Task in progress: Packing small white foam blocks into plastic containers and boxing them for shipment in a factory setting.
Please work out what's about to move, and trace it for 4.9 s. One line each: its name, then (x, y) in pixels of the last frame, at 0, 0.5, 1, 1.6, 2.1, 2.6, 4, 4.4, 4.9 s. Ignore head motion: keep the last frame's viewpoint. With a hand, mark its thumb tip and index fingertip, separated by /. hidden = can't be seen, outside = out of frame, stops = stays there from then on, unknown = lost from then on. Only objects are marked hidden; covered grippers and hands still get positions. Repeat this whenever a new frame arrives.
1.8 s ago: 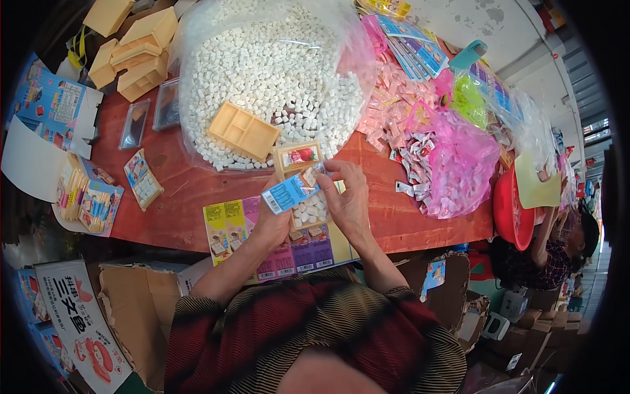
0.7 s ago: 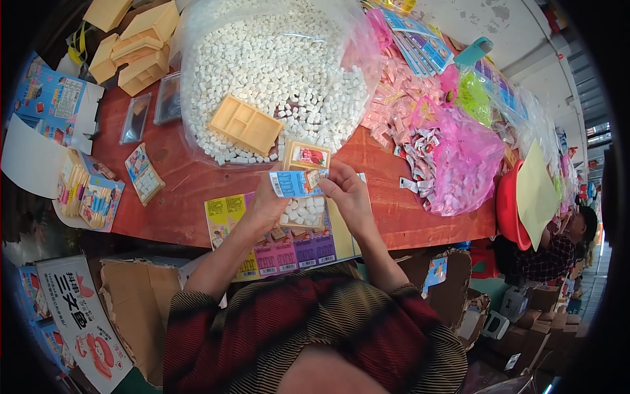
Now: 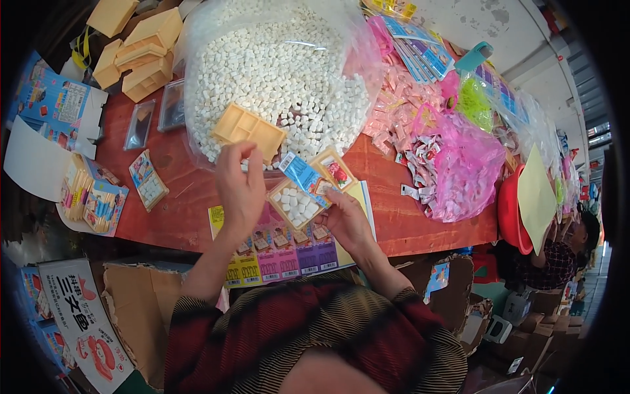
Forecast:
filled tan plastic tray: (312, 189) (323, 182) (324, 179) (320, 221) (309, 207) (284, 218) (152, 172) (152, 179) (152, 179)
blue sticker label: (306, 178) (310, 181) (307, 191) hidden hidden hidden (147, 166) (145, 175) (145, 175)
tan compartment tray: (249, 131) (249, 131) (249, 131) (249, 131) (249, 131) (249, 131) (246, 125) (212, 130) (211, 123)
stack of tan compartment trays: (249, 134) (249, 134) (249, 134) (249, 134) (249, 134) (249, 134) (242, 128) (209, 132) (205, 126)
left hand: (273, 157)/(264, 151) (303, 185)/(295, 168) (303, 197)/(305, 182) (299, 222)/(299, 210) (287, 218)/(285, 206) (263, 223)/(258, 210) (158, 170)/(139, 162) (212, 151)/(215, 153) (211, 143)/(212, 140)
right hand: (332, 192)/(317, 187) (336, 196)/(323, 184) (336, 194)/(328, 186) (317, 233)/(311, 215) (304, 218)/(302, 202) (283, 234)/(277, 221) (259, 148)/(262, 148) (230, 149)/(230, 146) (230, 144)/(231, 137)

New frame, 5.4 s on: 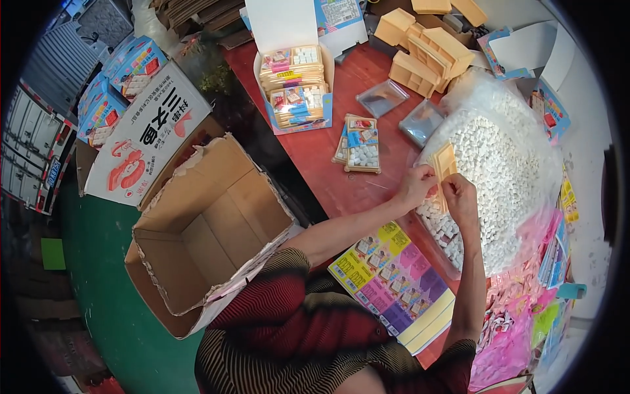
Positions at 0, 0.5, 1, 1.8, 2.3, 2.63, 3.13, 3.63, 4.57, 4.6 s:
tan compartment tray: (446, 174) (440, 167) (448, 187) (450, 192) (450, 188) (457, 185) (463, 185) (467, 197) (458, 208) (458, 208)
stack of tan compartment trays: (446, 176) (444, 171) (479, 202) (467, 175) stops
left hand: (437, 177)/(436, 180) (427, 168)/(428, 171) (442, 190)/(442, 185) (445, 188)/(447, 175) (453, 184)/(448, 176) (458, 181)/(457, 174) (461, 175)/(471, 178) (463, 184)/(471, 189) (456, 194)/(461, 196) (456, 196)/(461, 197)
right hand: (448, 184)/(448, 185) (453, 182)/(455, 183) (439, 208)/(446, 201) (466, 192)/(477, 178) (473, 193)/(483, 184) (487, 193)/(489, 193) (494, 202)/(502, 199) (500, 286)/(503, 283) (490, 286)/(491, 285) (495, 285)/(497, 283)

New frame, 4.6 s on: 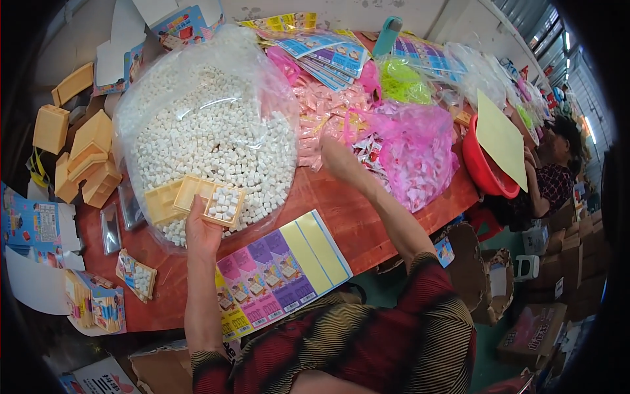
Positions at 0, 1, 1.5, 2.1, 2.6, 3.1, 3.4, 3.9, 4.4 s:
tan compartment tray: (209, 200) (222, 200) (254, 203) (246, 205) (248, 207) (248, 210) (243, 203) stops
red and white sachet: hidden (326, 127) (238, 177) (233, 184) (231, 184) (229, 184) (228, 184) (222, 185) (223, 183)
clear plastic lid: hidden hidden hidden hidden hidden hidden (231, 128) (242, 121) (241, 200)
left hand: (198, 198)/(205, 188) (210, 202)/(215, 191) (245, 201)/(246, 187) (240, 204)/(239, 190) (243, 205)/(241, 191) (239, 207)/(235, 190) (235, 205)/(235, 189) (222, 201)/(229, 188) (225, 199)/(232, 187)
right hand: (325, 153)/(324, 150) (328, 136)/(329, 131) (239, 182)/(238, 172) (241, 179)/(235, 173) (231, 189)/(228, 183) (228, 194)/(222, 186) (237, 150)/(240, 143) (250, 133)/(253, 140) (254, 187)/(262, 193)

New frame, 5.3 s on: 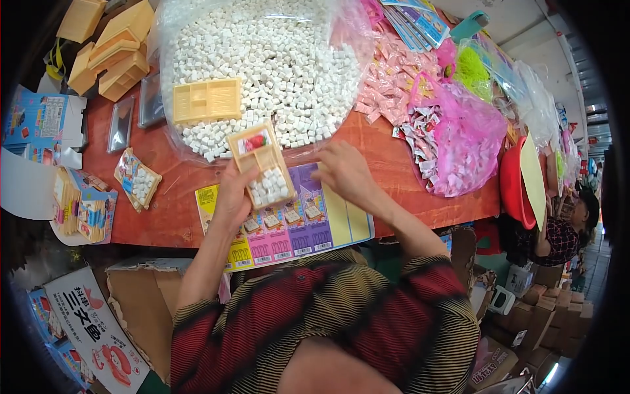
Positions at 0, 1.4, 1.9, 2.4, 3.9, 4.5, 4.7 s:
tan compartment tray: (262, 166) (241, 174) (264, 173) (283, 168) (286, 168) (305, 145) (304, 154)
red and white sachet: (254, 143) (231, 152) (253, 149) (272, 142) (293, 138) (317, 127) (314, 136)
clear plastic lid: (262, 166) (241, 174) (264, 173) (285, 172) (286, 170) (305, 145) (304, 154)
purple sticker label: (315, 208) (306, 239) (409, 198) (287, 156) (280, 157) (297, 141) (298, 150)
left hand: (261, 169)/(258, 150) (236, 178)/(238, 160) (265, 172)/(259, 153) (278, 166)/(277, 155) (291, 178)/(286, 147) (284, 154)/(274, 139) (280, 156)/(281, 149)
right hand: (320, 178)/(321, 159) (301, 219)/(303, 210) (449, 162)/(450, 158) (320, 135)/(329, 127) (303, 161)/(292, 155) (316, 151)/(309, 146) (317, 159)/(308, 153)

